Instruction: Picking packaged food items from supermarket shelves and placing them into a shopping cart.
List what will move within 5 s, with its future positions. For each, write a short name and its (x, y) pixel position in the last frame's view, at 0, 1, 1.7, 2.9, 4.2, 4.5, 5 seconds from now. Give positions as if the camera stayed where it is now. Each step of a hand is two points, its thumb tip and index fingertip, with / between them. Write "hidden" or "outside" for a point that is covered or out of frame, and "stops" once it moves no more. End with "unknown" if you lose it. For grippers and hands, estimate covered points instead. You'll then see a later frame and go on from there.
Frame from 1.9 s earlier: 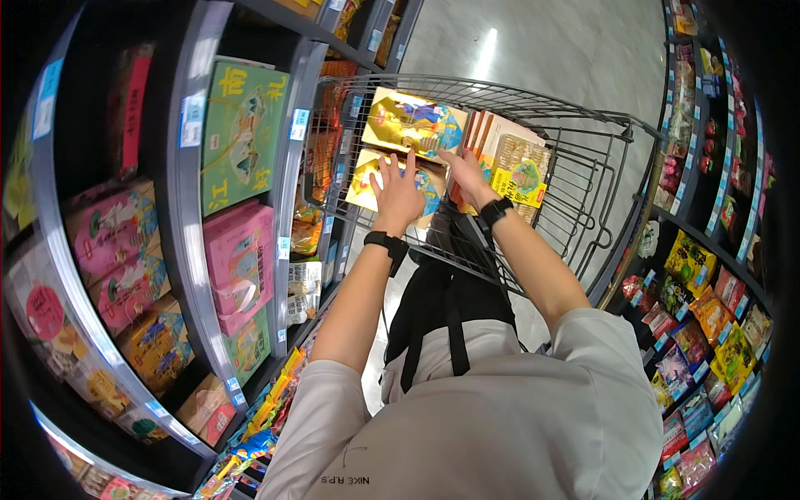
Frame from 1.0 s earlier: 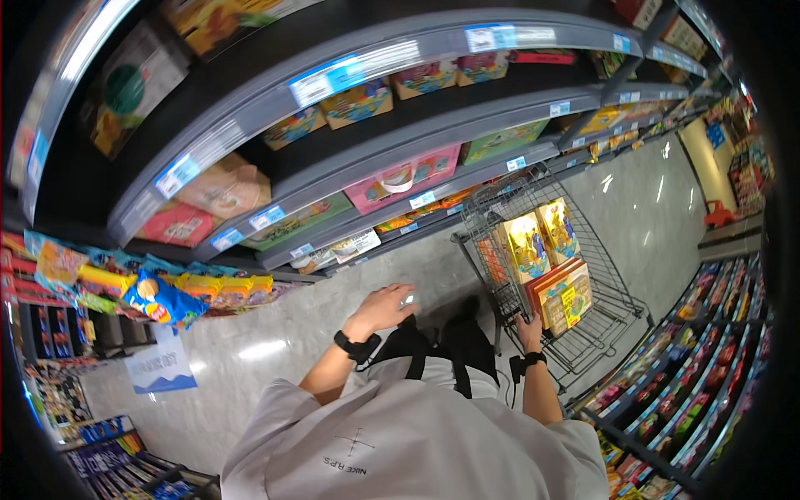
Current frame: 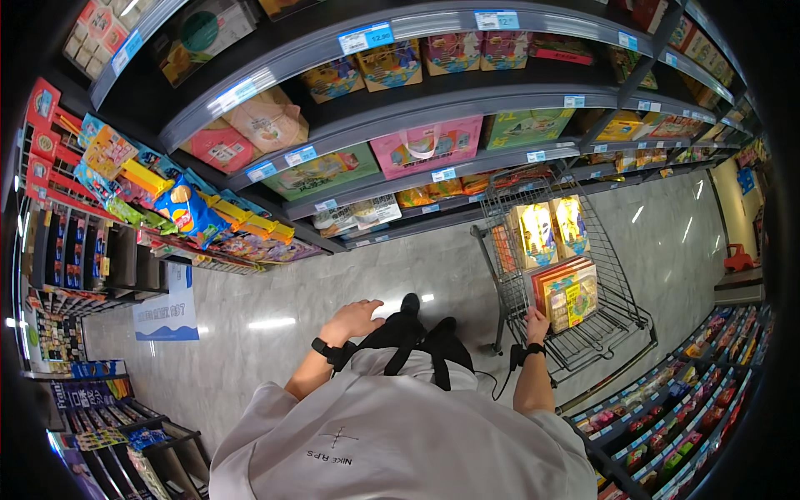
beige paper-wrapped food package: (268, 121) (268, 121) (268, 121) (270, 128) (277, 180) (338, 217) (450, 266)
left hand: (383, 320)/(382, 303) (320, 298)/(324, 282) (317, 280)/(324, 264) (274, 160)/(260, 143) (290, 216)/(282, 190) (327, 236)/(330, 214) (422, 266)/(419, 250)
right hand: (529, 307)/(530, 307) (477, 330)/(478, 334) (478, 328)/(486, 327) (296, 134)/(309, 108) (307, 202)/(337, 165) (368, 235)/(397, 218) (464, 285)/(469, 277)

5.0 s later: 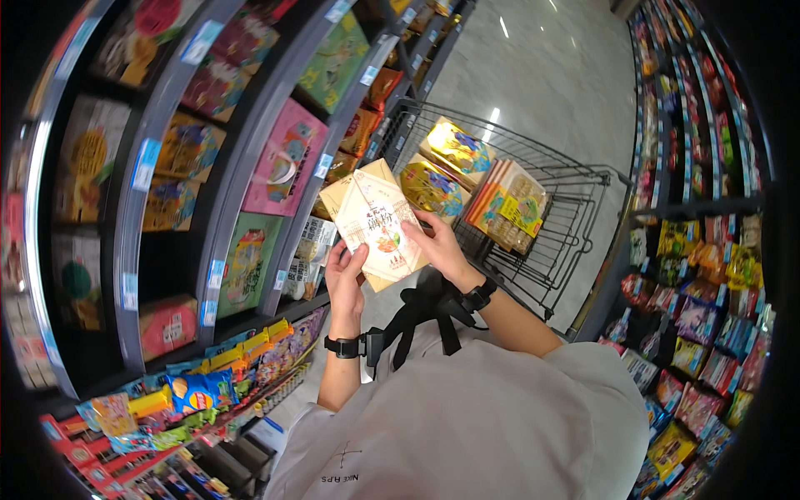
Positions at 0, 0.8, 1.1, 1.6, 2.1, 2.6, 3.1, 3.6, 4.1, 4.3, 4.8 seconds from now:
beige paper-wrapped food package: (376, 225) (435, 201) (429, 188) stops
pink and tan paper-wrapped food package: (168, 326) (168, 326) (168, 326) (168, 326) (168, 326) (168, 326) (168, 326) (177, 325) (179, 315) (178, 313) (183, 321)
left hand: (363, 248)/(352, 239) (424, 215)/(423, 217) (417, 204)/(418, 206) (421, 206)/(419, 209) (414, 220)/(406, 223) (286, 283)/(289, 275) (205, 339)/(191, 339) (189, 332)/(174, 341) (190, 328)/(174, 336) (191, 328)/(174, 336) (201, 333)/(188, 335)
right hand: (406, 224)/(408, 213) (464, 228)/(463, 231) (448, 213)/(457, 210) (446, 218)/(455, 214) (449, 219)/(465, 216) (420, 241)/(424, 237) (215, 301)/(211, 291) (187, 308)/(178, 289) (185, 294)/(177, 287) (185, 291)/(174, 281) (197, 293)/(174, 287)

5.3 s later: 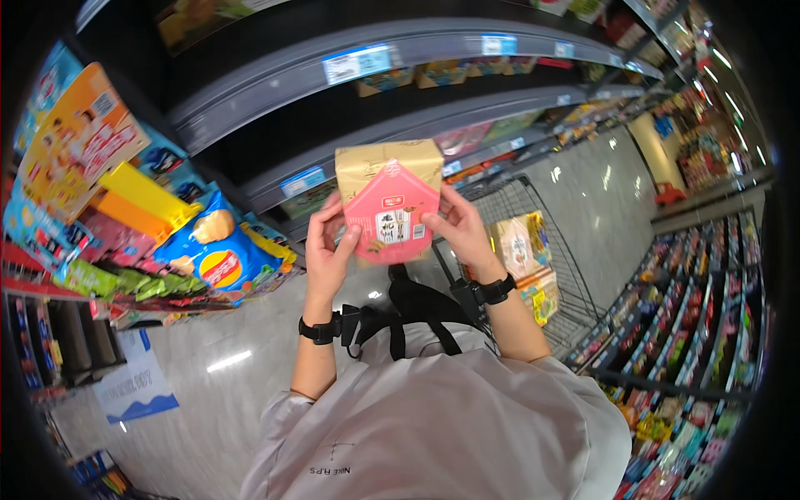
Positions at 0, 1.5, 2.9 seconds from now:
pink and tan paper-wrapped food package: (390, 203) (554, 246) (530, 241)
left hand: (361, 230)/(342, 204) (542, 230)/(527, 212) (515, 247)/(524, 227)
right hand: (423, 219)/(424, 182) (553, 275)/(544, 274) (526, 263)/(528, 268)

